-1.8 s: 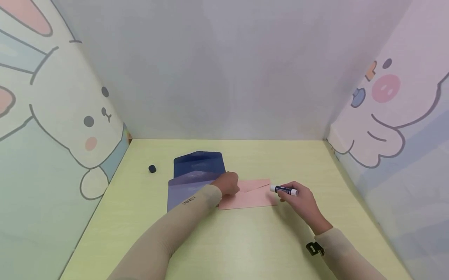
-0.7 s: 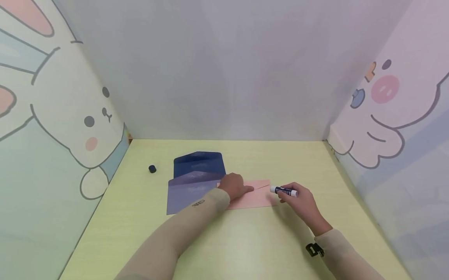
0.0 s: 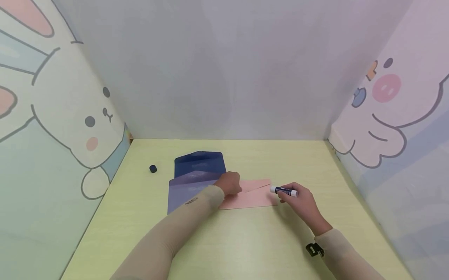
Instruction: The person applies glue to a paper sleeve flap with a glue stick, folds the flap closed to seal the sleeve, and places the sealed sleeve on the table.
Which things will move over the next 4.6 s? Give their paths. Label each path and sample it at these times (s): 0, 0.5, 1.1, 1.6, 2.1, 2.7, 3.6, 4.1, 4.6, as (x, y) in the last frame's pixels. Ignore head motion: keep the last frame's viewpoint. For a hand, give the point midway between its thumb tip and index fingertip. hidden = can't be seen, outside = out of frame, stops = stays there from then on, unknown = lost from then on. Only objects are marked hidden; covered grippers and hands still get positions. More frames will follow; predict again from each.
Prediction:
pink envelope: (246, 194) (246, 194) (247, 194) (255, 187) (263, 175) stops
lavender envelope: (193, 191) (193, 191) (193, 191) (193, 191) (193, 191) (193, 191) (197, 193) (203, 196) (233, 197)
glue stick: (283, 191) (283, 191) (282, 190) (290, 189) (293, 191) (287, 189) (262, 182) stops
left hand: (238, 190) (238, 190) (239, 186) (250, 178) (255, 170) (250, 168) (173, 185) (181, 184) (211, 189)
right hand: (281, 193) (280, 193) (280, 192) (286, 190) (290, 191) (284, 190) (259, 184) (264, 183) (262, 184)

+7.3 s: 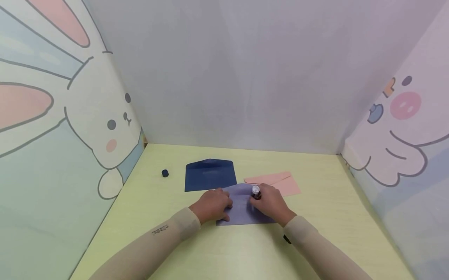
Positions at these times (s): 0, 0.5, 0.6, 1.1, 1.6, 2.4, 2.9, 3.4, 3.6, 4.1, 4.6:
glue stick: (255, 194) (257, 194) (257, 192) (240, 195) (238, 196) (247, 196) (249, 195) (249, 195) (250, 195) (244, 192) (239, 195)
right hand: (252, 196) (253, 196) (253, 197) (237, 202) (237, 203) (246, 202) (247, 201) (248, 201) (248, 199) (241, 199) (238, 203)

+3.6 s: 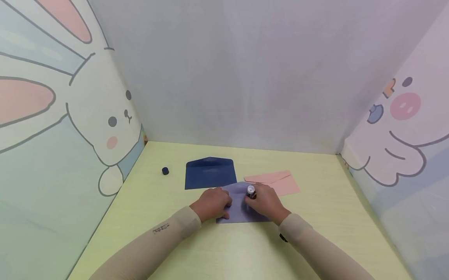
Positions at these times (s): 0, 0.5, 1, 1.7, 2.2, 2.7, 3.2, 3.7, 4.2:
glue stick: (250, 194) (245, 190) (240, 193) (253, 193) (254, 193) (256, 192) (245, 192) (240, 196) (246, 196)
right hand: (248, 198) (242, 197) (238, 201) (250, 196) (250, 194) (252, 196) (242, 199) (238, 203) (243, 203)

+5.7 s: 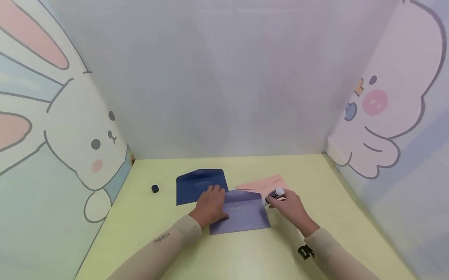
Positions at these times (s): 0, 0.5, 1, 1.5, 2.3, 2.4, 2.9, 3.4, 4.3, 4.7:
glue stick: (275, 196) (311, 197) (310, 199) (304, 200) stops
left hand: (226, 208) (228, 213) (235, 214) (239, 214) (228, 212) (228, 212) (237, 211) (237, 213) (229, 213) (237, 211)
right hand: (270, 201) (305, 199) (304, 202) (300, 202) stops

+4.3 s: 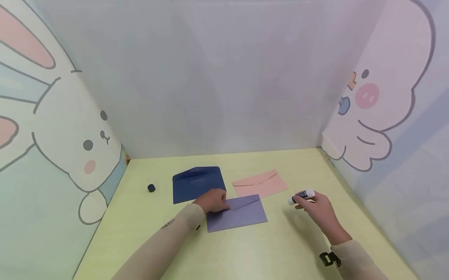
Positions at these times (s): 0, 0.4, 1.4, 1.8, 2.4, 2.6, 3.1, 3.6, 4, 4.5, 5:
lavender envelope: (236, 213) (236, 214) (236, 213) (235, 212) (236, 212) (236, 212) (235, 212) (236, 212) (244, 210) (261, 208) (258, 210)
left hand: (227, 210) (235, 208) (226, 210) (223, 210) (233, 207) (235, 209) (228, 207) (225, 206) (234, 204) (251, 201) (207, 173)

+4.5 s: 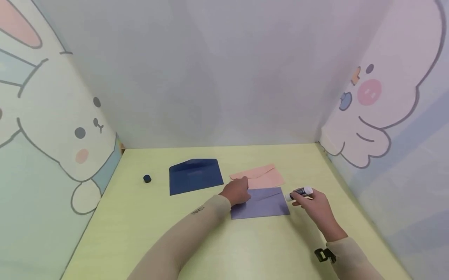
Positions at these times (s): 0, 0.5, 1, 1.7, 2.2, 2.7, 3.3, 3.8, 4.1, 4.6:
navy blue envelope: (195, 176) (195, 176) (196, 176) (225, 191) (226, 193) stops
glue stick: (299, 194) (296, 192) (296, 194) (292, 193) (282, 186) (228, 179) (225, 182) (234, 180) (235, 179) (226, 178)
left hand: (248, 195) (205, 166) (171, 170) (200, 182) (206, 190) (218, 206) stops
right hand: (294, 195) (290, 194) (291, 195) (287, 195) (276, 189) (225, 186) (223, 190) (232, 188) (233, 187) (224, 185)

